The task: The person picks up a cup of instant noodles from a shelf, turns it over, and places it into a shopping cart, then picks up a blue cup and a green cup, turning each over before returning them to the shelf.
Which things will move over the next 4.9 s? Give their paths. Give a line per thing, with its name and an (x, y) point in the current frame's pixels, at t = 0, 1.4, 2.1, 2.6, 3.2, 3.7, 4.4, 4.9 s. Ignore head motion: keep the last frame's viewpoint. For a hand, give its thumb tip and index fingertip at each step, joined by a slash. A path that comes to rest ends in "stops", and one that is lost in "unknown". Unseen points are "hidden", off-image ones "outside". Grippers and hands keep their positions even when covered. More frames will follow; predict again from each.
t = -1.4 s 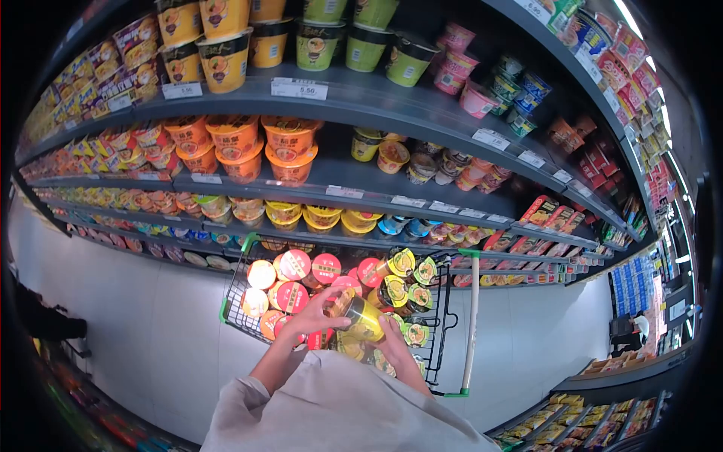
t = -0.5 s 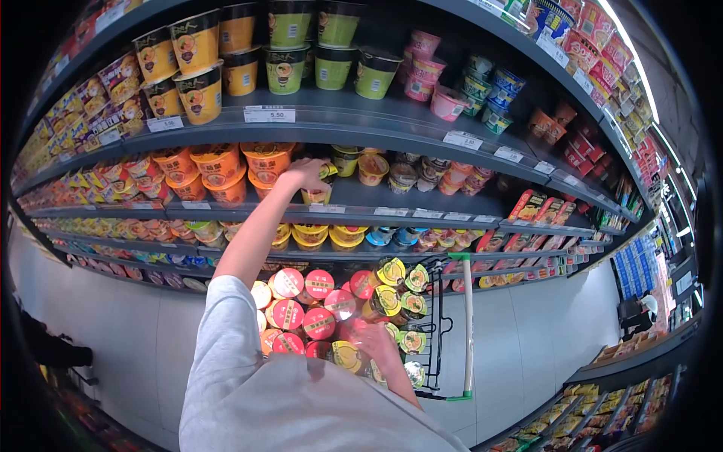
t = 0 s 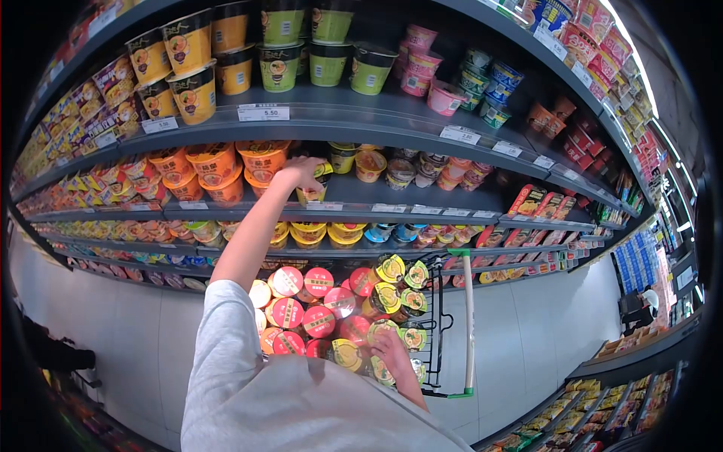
left hand: (318, 192)/(323, 159) (303, 365)/(302, 361) (298, 367)/(294, 365) stops
right hand: (393, 329)/(380, 331) (432, 340)/(433, 343) stops

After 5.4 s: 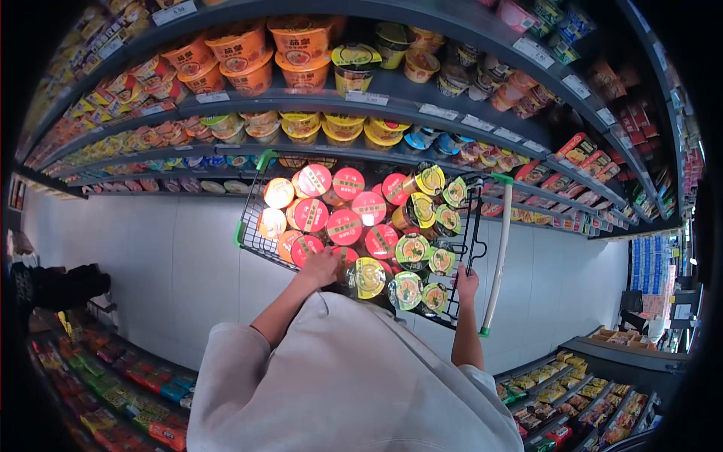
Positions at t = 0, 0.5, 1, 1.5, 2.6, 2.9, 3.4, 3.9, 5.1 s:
yellow noodle cup with black rim: (367, 278) (371, 283) (366, 254) (352, 218) (384, 236) (392, 237) (408, 209) (431, 73) (403, 75)
left hand: (333, 275)/(336, 259) (358, 288)/(379, 265) (364, 277)/(363, 237) (318, 212)/(331, 204) (379, 255)/(377, 205) (387, 254)/(384, 208) (408, 232)/(418, 184) (436, 94)/(445, 51) (405, 88)/(413, 58)
right hand: (461, 262)/(459, 271) (459, 266)/(459, 273) (461, 264)/(460, 272) (469, 243)/(474, 241) (417, 239)/(404, 234) (423, 244)/(419, 236) (431, 226)/(424, 221) (419, 223)/(412, 220) (405, 250)/(397, 250)

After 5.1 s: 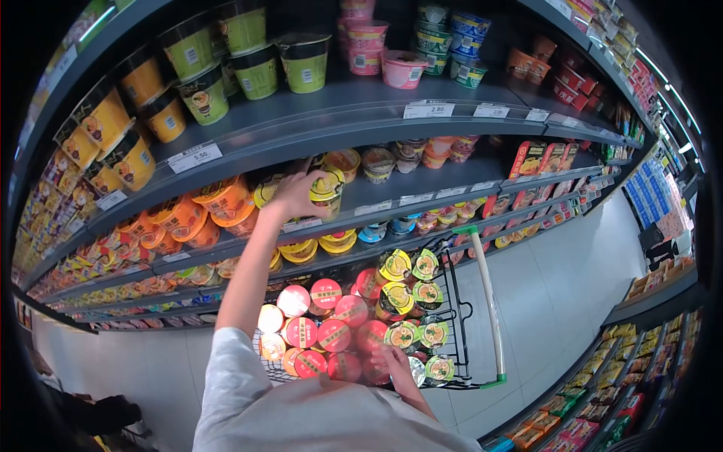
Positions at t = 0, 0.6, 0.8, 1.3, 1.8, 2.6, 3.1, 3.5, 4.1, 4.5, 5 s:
yellow noodle cup with black rim: (395, 298) (395, 298) (395, 298) (397, 300) (391, 297) (359, 351) (340, 314) (338, 264) (336, 255) (339, 257) (288, 188)
left hand: (324, 210)/(322, 176) (317, 303)/(338, 301) (329, 320)/(348, 321) (409, 311)/(394, 292) (407, 313)/(393, 295) (333, 358)/(335, 335) (316, 311)/(318, 293) (303, 253)/(313, 239) (306, 242)/(311, 229) (343, 273)/(330, 247) (308, 200)/(273, 186)
right hand: (385, 349)/(380, 349) (412, 369)/(409, 363) (425, 379)/(420, 378) (449, 397)/(451, 393) (459, 402)/(459, 398) (391, 353)/(388, 341) (343, 344)/(357, 309) (334, 299)/(367, 263) (341, 281)/(353, 261) (343, 295)/(361, 263) (404, 347)/(407, 338)

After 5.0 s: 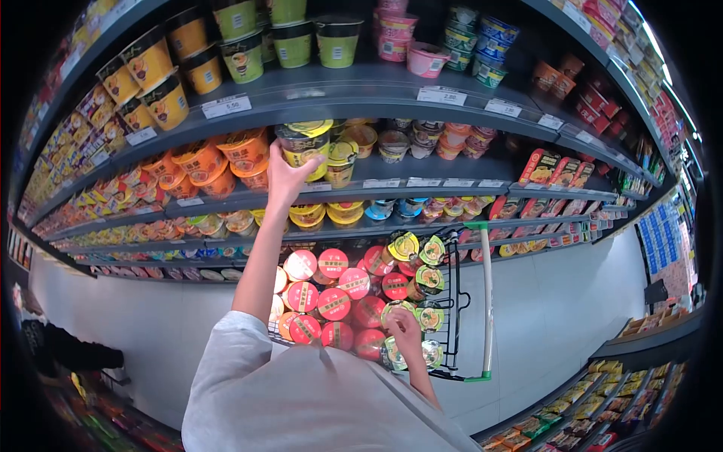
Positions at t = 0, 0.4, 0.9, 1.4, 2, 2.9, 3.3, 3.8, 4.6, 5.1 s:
yellow noodle cup with black rim: (305, 146) (287, 144) stops
yellow noodle cup with black rim: (402, 246) (402, 246) (402, 246) (405, 246) (361, 272) (368, 351) (424, 345) (423, 304) (344, 236) (348, 149)
left hand: (321, 158)/(292, 142) (304, 148)/(278, 136) (327, 218)/(307, 202) (406, 261)/(400, 239) (348, 265)/(341, 259) (341, 347)/(349, 323) (404, 337)/(414, 321) (421, 323)/(408, 293) (344, 267)/(324, 226) (341, 172)/(319, 141)
right hand: (388, 320)/(393, 312) (406, 323)/(409, 319) (407, 334)/(403, 331) (431, 382)/(422, 379) (410, 361)/(407, 359) (399, 357)/(364, 364) (432, 370)/(415, 358) (412, 336)/(451, 320) (347, 263)/(369, 236) (350, 170)/(374, 146)

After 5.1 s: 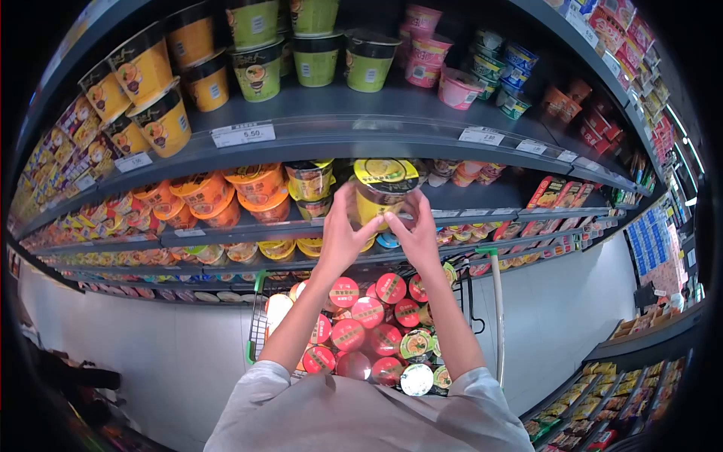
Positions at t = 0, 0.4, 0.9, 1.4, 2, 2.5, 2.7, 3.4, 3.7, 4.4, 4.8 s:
yellow noodle cup with black rim: (383, 190) (366, 179) (367, 172) stops
left hand: (380, 218)/(354, 181) (364, 185)/(340, 158) (365, 285)/(358, 262) (344, 365)/(348, 355) (351, 376)/(351, 369) (391, 387)/(387, 372) (407, 395)/(397, 376) (421, 393)/(398, 376) (421, 396)/(405, 375) (426, 395)/(405, 371) (426, 393)/(406, 369)
right hand: (389, 215)/(410, 186) (370, 184)/(385, 158) (406, 253)/(424, 240) (473, 345)/(482, 343) (469, 353)/(462, 360) (466, 353)/(460, 359) (464, 354)/(460, 358) (469, 354)/(465, 356) (467, 355)/(464, 357) stops

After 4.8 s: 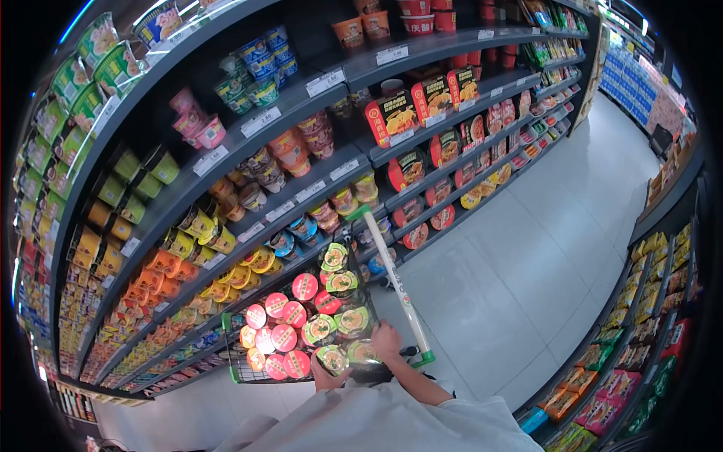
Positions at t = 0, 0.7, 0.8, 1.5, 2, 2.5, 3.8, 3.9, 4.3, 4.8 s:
left hand: (350, 372)/(316, 352) (359, 402)/(370, 378) (358, 442)/(382, 423) (216, 327)/(289, 278) (232, 406)/(313, 356) outside (372, 429)/(390, 421) (377, 434)/(390, 422) (336, 376)/(341, 378) (353, 367)/(336, 353)

